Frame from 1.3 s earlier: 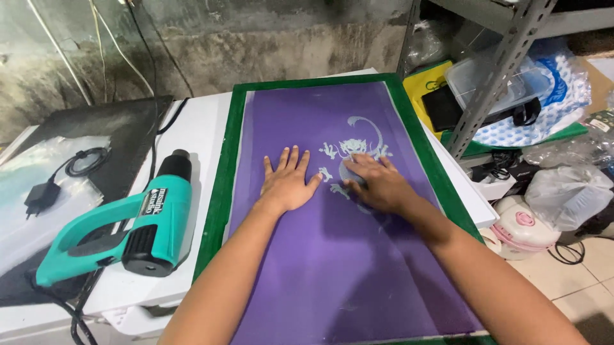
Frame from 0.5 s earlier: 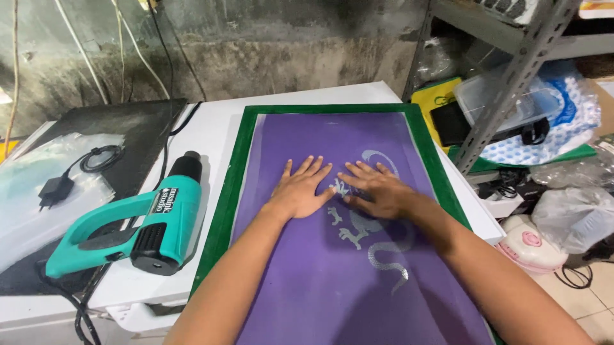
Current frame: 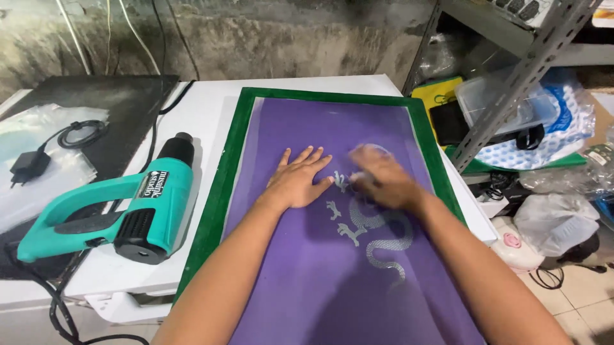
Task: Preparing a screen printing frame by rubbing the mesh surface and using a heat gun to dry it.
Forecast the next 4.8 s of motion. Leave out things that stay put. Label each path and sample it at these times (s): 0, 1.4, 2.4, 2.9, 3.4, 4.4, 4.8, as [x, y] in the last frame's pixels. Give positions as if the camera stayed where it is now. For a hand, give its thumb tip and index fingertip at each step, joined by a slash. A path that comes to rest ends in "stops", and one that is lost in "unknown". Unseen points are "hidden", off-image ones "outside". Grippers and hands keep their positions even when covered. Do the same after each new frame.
left hand: [331, 179]/[331, 156] [322, 171]/[326, 156] [309, 164]/[316, 151] [312, 166]/[316, 151] stops
right hand: [348, 171]/[348, 154] [351, 186]/[337, 171] [314, 224]/[307, 192] [397, 156]/[420, 141] [321, 211]/[319, 181] [362, 193]/[372, 157] [376, 184]/[380, 154]

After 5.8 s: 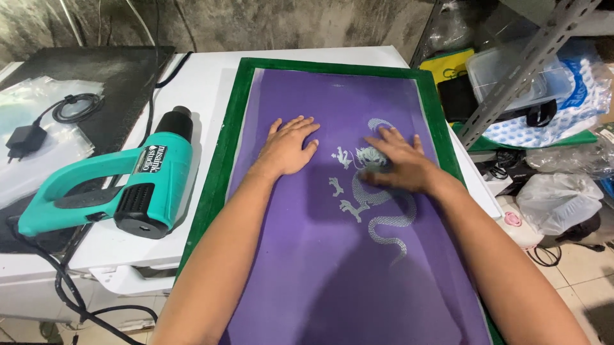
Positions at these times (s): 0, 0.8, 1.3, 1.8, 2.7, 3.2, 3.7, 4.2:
green screen printing frame with purple mesh: [337, 172] [337, 172] [337, 172] [337, 172] [335, 186] [338, 184] [342, 171] [342, 171]
left hand: [316, 142]/[318, 127] [315, 142]/[318, 127] [310, 139]/[317, 128] [313, 141]/[316, 126] [363, 177]/[361, 150] [377, 176]/[370, 141] [348, 154]/[338, 131] [331, 149]/[336, 131]
right hand: [365, 178]/[364, 139] [353, 180]/[346, 149] [316, 225]/[307, 186] [402, 140]/[413, 124] [363, 186]/[361, 174] [364, 161]/[360, 146] [396, 134]/[410, 119] [343, 189]/[338, 162]

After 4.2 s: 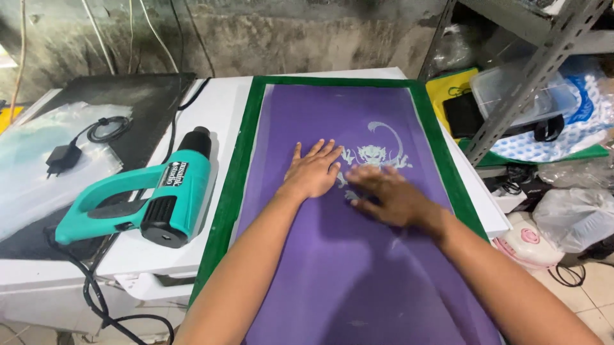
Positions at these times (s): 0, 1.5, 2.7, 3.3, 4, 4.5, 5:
left hand: [337, 163]/[342, 147] [339, 166]/[342, 148] [349, 171]/[330, 146] [395, 213]/[386, 183] [391, 212]/[385, 183] [412, 257]/[418, 220] [292, 149]/[269, 133]
right hand: [349, 201]/[344, 176] [337, 213]/[336, 187] [392, 164]/[404, 146] [398, 162]/[402, 148] [408, 158]/[406, 148] stops

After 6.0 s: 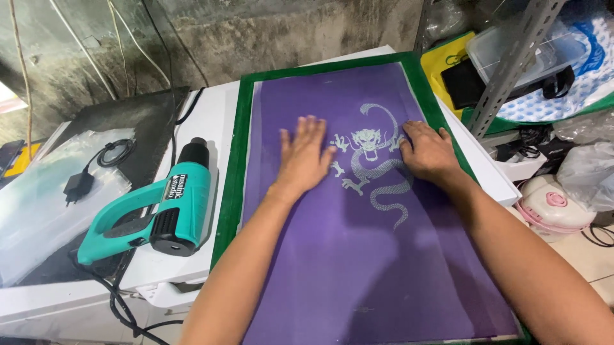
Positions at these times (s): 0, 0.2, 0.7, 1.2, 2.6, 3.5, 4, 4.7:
left hand: [334, 149]/[323, 122] [402, 205]/[405, 175] [351, 168]/[339, 143] [395, 210]/[394, 177] [323, 150]/[307, 134] [323, 150]/[309, 134] [317, 140]/[305, 128] [323, 174]/[314, 154]
right hand: [401, 140]/[402, 126] [401, 140]/[402, 126] [400, 140]/[402, 126] [400, 140]/[402, 126] [400, 140]/[402, 126] [378, 152]/[388, 129] [341, 219]/[324, 191] [347, 192]/[344, 170]

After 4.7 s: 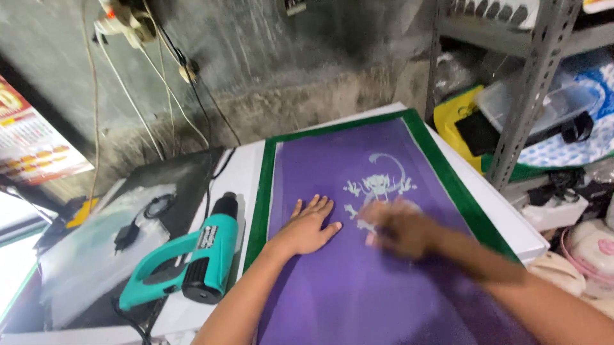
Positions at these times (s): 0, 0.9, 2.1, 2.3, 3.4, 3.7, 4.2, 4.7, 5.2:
teal and black heat gun: [193, 257] [193, 257] [201, 255] [204, 250] [446, 173] [539, 159] [526, 174] [484, 188] [452, 179]
left hand: [339, 223]/[331, 204] [339, 230]/[333, 207] [182, 295]/[178, 258] [192, 287]/[180, 260] [414, 237]/[412, 214] [353, 219]/[346, 196] [336, 224]/[330, 201] [334, 220]/[324, 198] [335, 219]/[326, 197]
right hand: [363, 241]/[361, 219] [387, 202]/[394, 174] [370, 238]/[367, 207] [369, 238]/[366, 209] [432, 177]/[425, 182] [516, 161]/[509, 179] [522, 186]/[505, 204] [470, 194]/[466, 221] [429, 184]/[443, 207]

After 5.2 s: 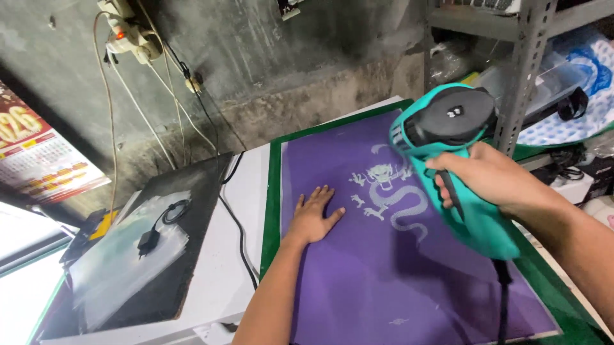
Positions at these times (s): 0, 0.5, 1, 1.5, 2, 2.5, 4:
teal and black heat gun: [449, 158] [449, 147] [456, 159] [461, 158] [458, 171] [490, 175] [474, 178]
left hand: [343, 208]/[333, 189] [343, 208]/[332, 189] [341, 207]/[332, 190] [338, 205]/[333, 188] [344, 201]/[335, 185] [342, 203]/[333, 187] [338, 196]/[341, 200]
right hand: [428, 164]/[442, 183] [442, 146]/[446, 176] [447, 163]/[450, 196] [442, 160]/[449, 195] [449, 181]/[455, 217] [490, 180]/[477, 201] [467, 179]/[461, 214]

